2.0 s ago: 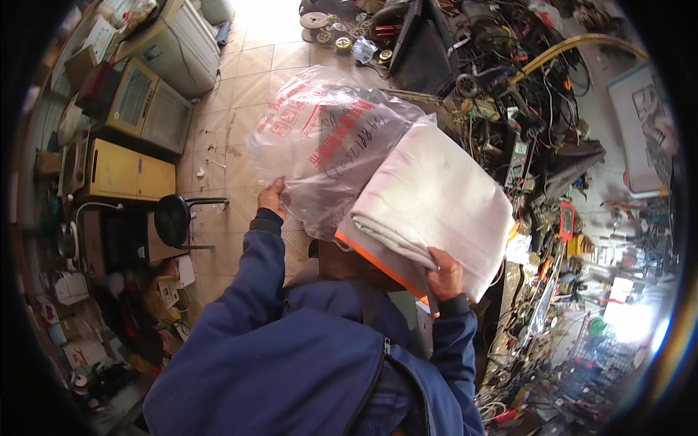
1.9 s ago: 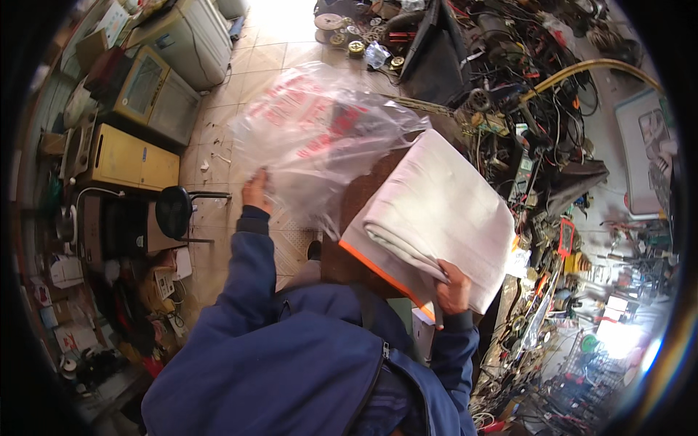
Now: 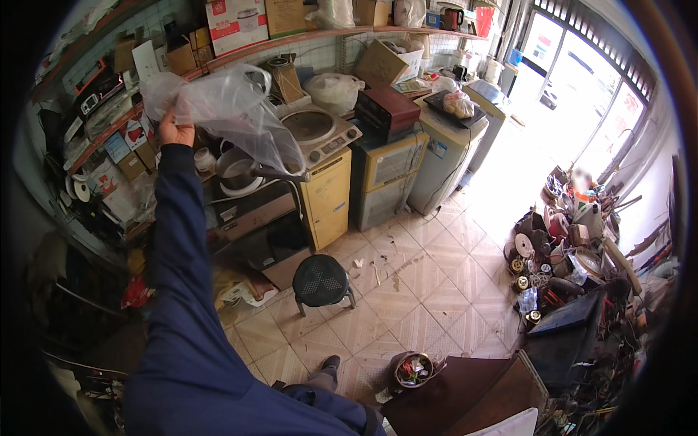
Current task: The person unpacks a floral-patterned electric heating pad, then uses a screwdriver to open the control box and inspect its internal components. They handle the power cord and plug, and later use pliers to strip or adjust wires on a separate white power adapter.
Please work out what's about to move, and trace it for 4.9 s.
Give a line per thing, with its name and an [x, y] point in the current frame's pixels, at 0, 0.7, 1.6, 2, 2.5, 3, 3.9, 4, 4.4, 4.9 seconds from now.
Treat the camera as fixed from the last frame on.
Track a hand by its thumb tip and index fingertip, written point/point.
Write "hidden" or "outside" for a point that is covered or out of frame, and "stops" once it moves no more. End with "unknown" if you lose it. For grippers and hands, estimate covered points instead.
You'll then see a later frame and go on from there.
floral electric heating pad: hidden outside outside outside outside outside [481, 428] [479, 426] [483, 420] [493, 420]
left hand: [170, 106]/[171, 95] [342, 308]/[346, 308] [525, 433]/[534, 430] [581, 414]/[579, 404] [572, 393]/[569, 385] [497, 393]/[510, 380] [502, 351]/[495, 342] [490, 369]/[483, 358] [504, 358]/[502, 350] [470, 432]/[489, 421]
right hand: [418, 403]/[432, 393] outside outside outside outside outside outside outside outside outside

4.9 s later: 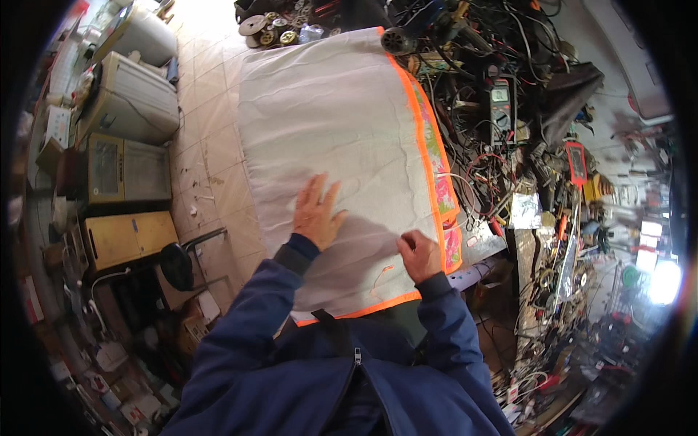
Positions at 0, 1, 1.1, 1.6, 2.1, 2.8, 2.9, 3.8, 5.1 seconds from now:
floral electric heating pad: [338, 174] [341, 170] [341, 169] [335, 170] [333, 174] [341, 179] [342, 182] [350, 193] [351, 192]
left hand: [339, 212]/[333, 182] [366, 205]/[351, 186] [363, 207]/[346, 188] [352, 215]/[343, 203] [349, 216]/[344, 207] [359, 229]/[351, 214] [369, 245]/[362, 226] [361, 293]/[360, 269] [286, 218]/[282, 215]
right hand: [400, 241]/[406, 239] [402, 151]/[388, 157] [390, 160]/[382, 164] [359, 184]/[360, 175] [365, 188]/[361, 175] [423, 212]/[410, 206] [426, 245]/[414, 226] [412, 257]/[410, 252] [428, 243]/[429, 242]

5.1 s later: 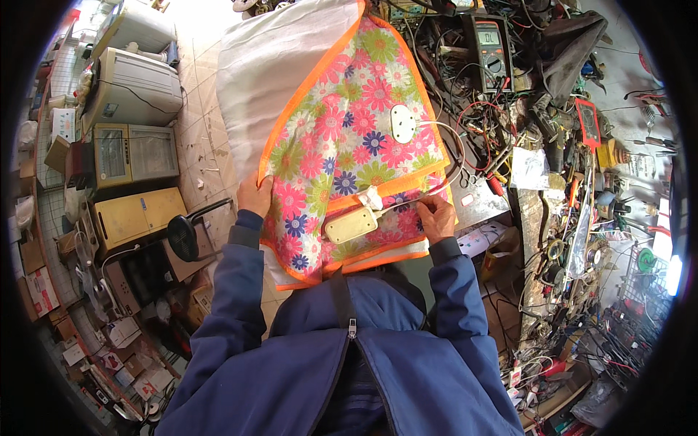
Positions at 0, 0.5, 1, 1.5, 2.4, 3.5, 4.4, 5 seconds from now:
floral electric heating pad: [333, 147] [332, 139] [334, 140] [327, 141] [332, 133] [339, 135] [335, 153] [333, 157]
left hand: [269, 176]/[266, 174] [267, 178]/[264, 177] [301, 142]/[288, 121] [303, 133]/[296, 134] [377, 192]/[376, 166] [358, 175]/[362, 160] [366, 188]/[366, 171] [369, 193]/[368, 175]
right hand: [419, 203]/[421, 201] [461, 162]/[455, 166] [309, 226]/[305, 207] [290, 217]/[292, 203] [457, 161]/[461, 156] [386, 173]/[395, 141] [400, 161]/[403, 131] [401, 204]/[402, 187]

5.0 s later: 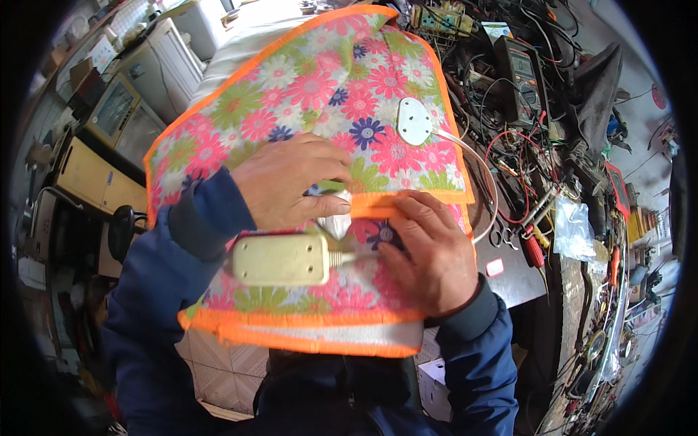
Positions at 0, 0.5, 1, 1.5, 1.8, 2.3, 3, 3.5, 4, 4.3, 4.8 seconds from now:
cream control box: [280, 261] [285, 267] [286, 255] [300, 268] [303, 250] [298, 257] [302, 257] [302, 259] [298, 262] stops
left hand: [340, 209]/[347, 181] [268, 288]/[275, 226] [252, 229]/[276, 241] [276, 250]/[290, 241] [314, 260]/[308, 227] [304, 259]/[313, 237] [311, 267]/[312, 239] [300, 279]/[317, 236] [299, 262]/[318, 240] [304, 260]/[315, 240] [302, 267]/[313, 235]
right hand: [390, 249]/[398, 214] [417, 264]/[421, 240] [403, 259]/[417, 220] [357, 274]/[362, 231] [341, 255]/[333, 224] [338, 255]/[330, 231] [339, 252]/[336, 239] stops

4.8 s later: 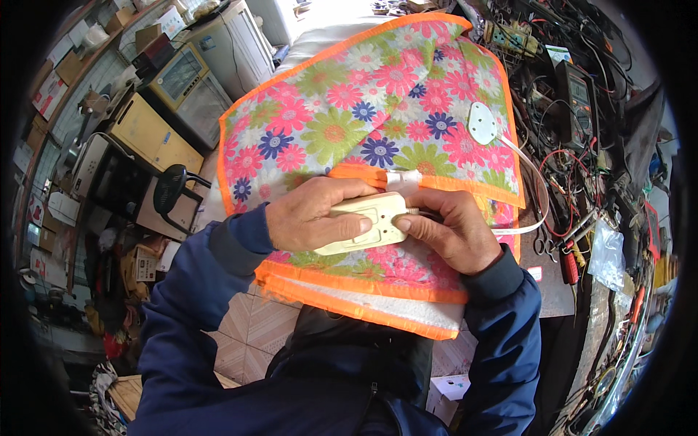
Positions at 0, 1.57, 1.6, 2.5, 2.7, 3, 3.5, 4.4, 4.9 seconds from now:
floral electric heating pad: [371, 160] [353, 160] [353, 161] [339, 168] [341, 173] [360, 166] [372, 161] [372, 161] [328, 164]
cream control box: [363, 223] [418, 243] [418, 243] [555, 304] [557, 304] [528, 340] [513, 318] [485, 282] [485, 282]
white power cord with plug: hidden hidden hidden [454, 132] [503, 170] [443, 261] [417, 92] [328, 198] [384, 281]
left hand: [366, 227]/[378, 205] [312, 167]/[337, 143] [312, 163]/[333, 141] [260, 73]/[267, 61] [300, 121]/[311, 108] [326, 196]/[314, 185] [251, 134]/[246, 159] [301, 270]/[298, 244] [257, 148]/[251, 127]
right hand: [400, 223]/[398, 216] [310, 226]/[317, 222] [311, 226]/[318, 222] [660, 297]/[642, 282] unknown

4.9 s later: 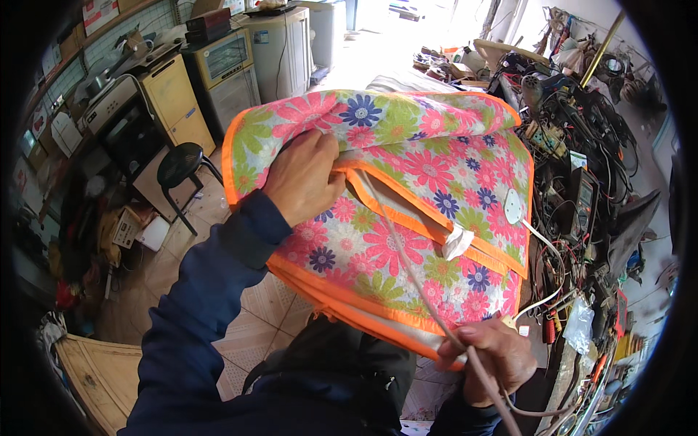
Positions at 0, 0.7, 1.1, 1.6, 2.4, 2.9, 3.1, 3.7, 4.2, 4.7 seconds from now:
floral electric heating pad: [387, 207] [392, 206] [406, 195] [398, 187] [414, 213] stops
cream control box: [506, 325] [506, 325] [506, 325] [506, 325] [515, 326] [526, 256] [497, 226] [468, 243] [468, 254] [471, 251]
white power cord with plug: [436, 316] [441, 309] [283, 323] [339, 271] [315, 373] [317, 272] [325, 348] stops
left hand: [334, 171]/[336, 150] [353, 185]/[352, 170] [337, 165]/[332, 143] [304, 117]/[310, 108] [419, 49]/[412, 61] [423, 175]/[436, 175] [413, 142]/[434, 137] [438, 252]/[448, 224] [430, 264]/[458, 231] [439, 258]/[456, 225]
right hand: [470, 347]/[462, 326] [467, 321]/[451, 293] [390, 372]/[380, 340] [409, 321]/[407, 291] [488, 344]/[507, 302] [521, 264]/[515, 243] [495, 226]/[483, 218] [454, 295]/[473, 261] [514, 357]/[520, 352] [545, 338]/[553, 335]

